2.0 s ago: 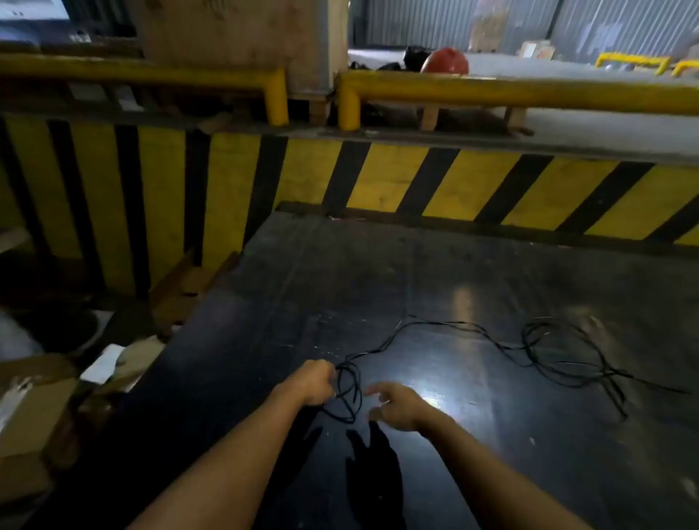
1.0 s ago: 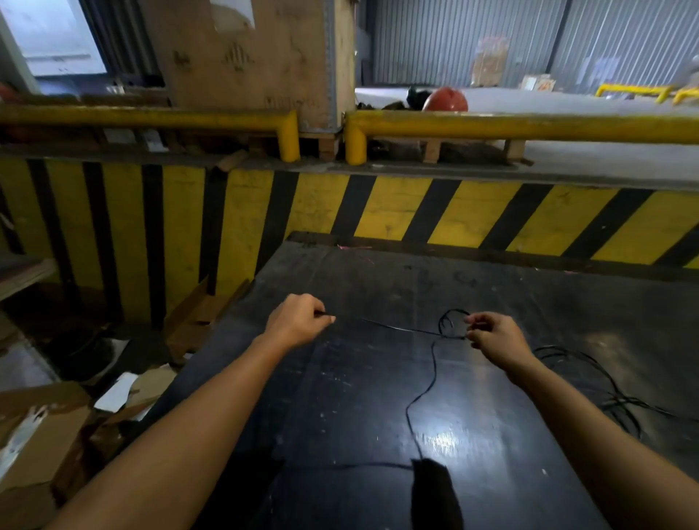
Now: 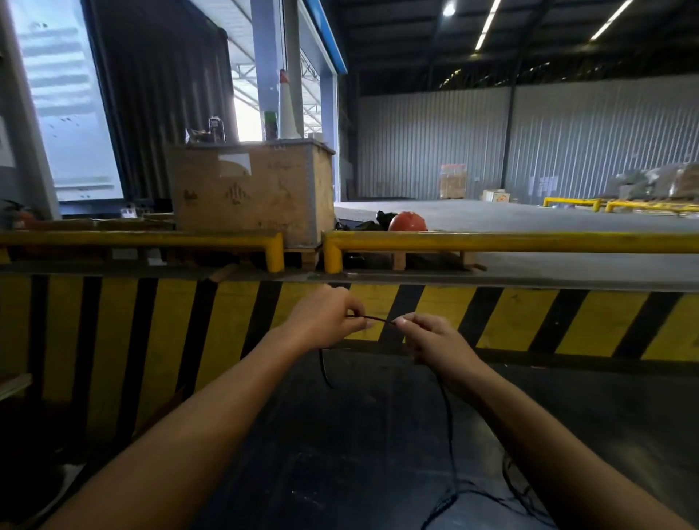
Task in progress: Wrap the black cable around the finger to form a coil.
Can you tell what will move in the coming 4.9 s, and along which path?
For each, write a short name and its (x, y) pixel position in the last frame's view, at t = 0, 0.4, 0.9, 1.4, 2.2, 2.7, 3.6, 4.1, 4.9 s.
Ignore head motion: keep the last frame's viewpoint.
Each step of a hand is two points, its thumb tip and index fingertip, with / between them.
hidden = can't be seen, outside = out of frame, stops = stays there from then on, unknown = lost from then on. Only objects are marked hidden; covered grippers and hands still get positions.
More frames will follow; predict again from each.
black cable: (450, 437) (475, 416) (475, 432) (465, 406) (510, 387) (407, 389) (415, 365) (425, 310) (409, 361)
left hand: (373, 319)/(367, 319) (366, 270)/(362, 295) (380, 279)/(378, 255) (420, 310)/(451, 313) (413, 344)/(432, 350) (401, 303)/(412, 295) (412, 319)/(420, 307) (435, 269)/(468, 264) (432, 326)/(460, 335)
right hand: (396, 317)/(385, 326) (454, 302)/(443, 311) (415, 368)/(412, 380) (447, 290)/(439, 298) (465, 285)/(462, 293) (407, 401)/(420, 420) (422, 369)/(427, 380) (428, 363)/(416, 367) (464, 301)/(459, 306)

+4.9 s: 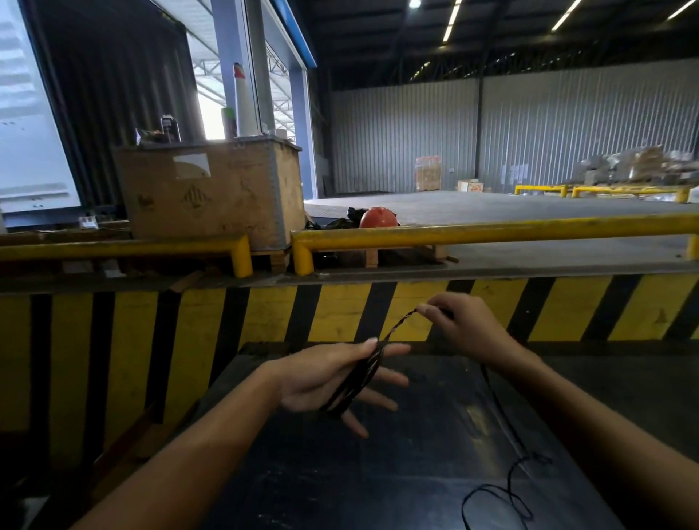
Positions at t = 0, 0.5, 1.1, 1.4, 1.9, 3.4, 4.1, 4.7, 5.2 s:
black cable: (360, 377) (337, 326) (382, 318) (328, 305) (381, 336) (339, 352) (392, 305) (390, 368) (391, 326)
left hand: (378, 340)/(411, 347) (347, 298)/(361, 298) (380, 271)/(409, 263) (338, 277)/(348, 270) (394, 293)/(433, 293) (370, 325)/(372, 346) (392, 261)/(421, 263) (396, 316)/(439, 353) (376, 264)/(385, 313)
right hand: (419, 306)/(415, 311) (384, 380)/(393, 397) (377, 386)/(376, 397) (389, 363)/(400, 382) (410, 317)/(407, 322) (389, 343)/(400, 362) (359, 392)/(365, 410) (423, 307)/(420, 322) (420, 295)/(396, 285)

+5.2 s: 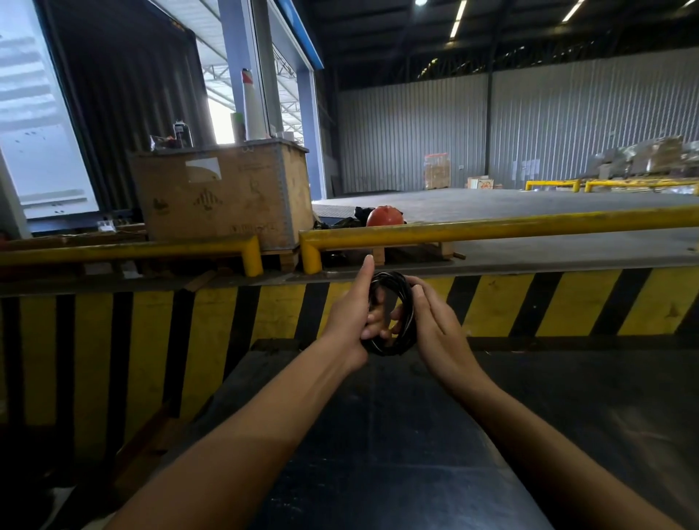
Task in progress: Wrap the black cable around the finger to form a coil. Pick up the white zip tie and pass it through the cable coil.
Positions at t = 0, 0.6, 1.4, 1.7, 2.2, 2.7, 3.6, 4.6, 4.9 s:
black cable: (389, 314) (392, 360) outside outside outside (461, 518) (488, 507) (493, 468) (499, 473)
white and black cable tie: hidden hidden outside outside outside (498, 465) (540, 425) (531, 424) (527, 420)
left hand: (374, 257)/(383, 302) (397, 283)/(399, 319) (430, 522)/outside outside outside (478, 469)/(474, 480) (502, 454)/(506, 471) (492, 414)/(498, 422) (501, 422)/(506, 422)
right hand: (415, 284)/(393, 276) (388, 333)/(378, 298) outside outside outside (490, 460)/(485, 454) (535, 406)/(531, 414) (519, 408)/(519, 413) (513, 413)/(513, 413)

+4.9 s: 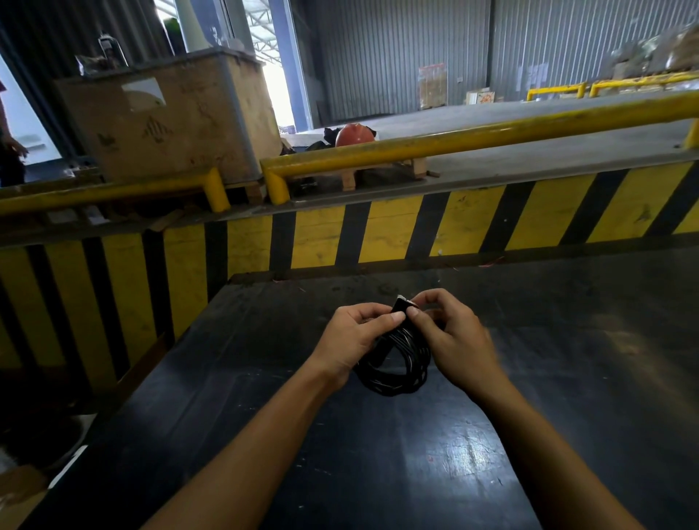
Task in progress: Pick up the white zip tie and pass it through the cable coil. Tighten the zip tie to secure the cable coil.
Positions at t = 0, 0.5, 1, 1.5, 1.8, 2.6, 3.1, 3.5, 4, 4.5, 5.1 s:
black cable: (392, 361) (381, 346) (386, 354) (386, 384) (378, 396) (376, 464) (338, 506) (329, 483) (322, 406) (324, 408) (303, 395)
white and black cable tie: (402, 307) (379, 298) (389, 312) (384, 343) (373, 367) (377, 443) (339, 491) hidden hidden hidden hidden
white and black cable tie: outside outside outside outside outside outside outside (412, 521) (343, 383) (336, 371) (303, 370)
left hand: (400, 317)/(407, 316) (380, 300)/(386, 307) (383, 304)/(394, 318) (377, 323)/(388, 354) (372, 335)/(373, 365) (370, 462)/(376, 450) (335, 498)/(336, 490) (331, 461)/(332, 445) (340, 363)/(354, 374) (340, 363)/(348, 371) (319, 353)/(325, 362)
right hand: (409, 306)/(409, 306) (384, 351)/(381, 323) (397, 321)/(394, 320) (390, 347)/(391, 320) (382, 380)/(374, 354) (383, 447)/(392, 438) outside (418, 522)/outside (357, 374)/(349, 373) (350, 359)/(346, 355) (306, 382)/(310, 382)

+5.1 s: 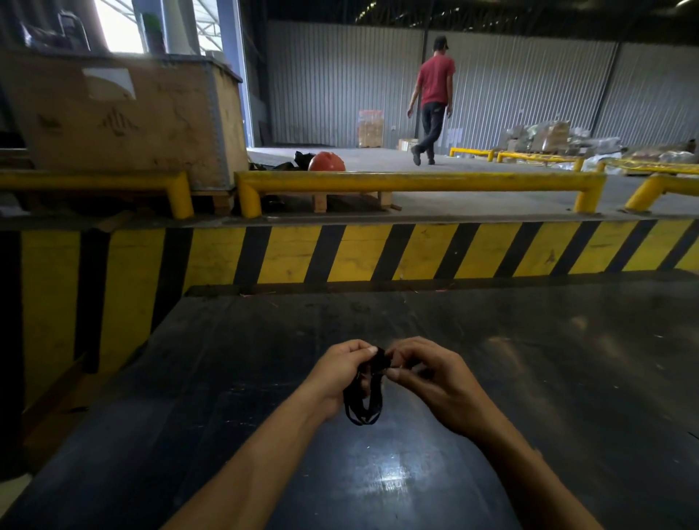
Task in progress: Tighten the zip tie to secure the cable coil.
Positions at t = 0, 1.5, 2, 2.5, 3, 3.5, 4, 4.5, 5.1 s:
black cable: (365, 388) (377, 349) (390, 359) (393, 361) (399, 365) (393, 369) (396, 383) (382, 397) (381, 392)
white and black cable tie: hidden (392, 366) (407, 376) (414, 376) (420, 382) (417, 390) (410, 409) (396, 425) (372, 408)
white and black cable tie: (381, 361) (415, 324) (405, 330) (417, 337) (410, 341) (398, 340) (403, 353) (390, 359) (412, 382)
left hand: (377, 350)/(385, 357) (370, 334)/(376, 331) (381, 341)/(389, 340) (382, 345)/(391, 344) (391, 350)/(400, 340) (391, 362)/(399, 340) (389, 385)/(401, 346) (373, 394)/(391, 356) (381, 407)/(377, 393)
right hand: (389, 369)/(392, 370) (415, 329)/(405, 326) (400, 331)/(395, 331) (411, 339)/(405, 343) (407, 345)/(400, 339) (406, 353)/(397, 338) (408, 350)/(410, 347) (395, 350)/(393, 351) (409, 383)/(413, 374)

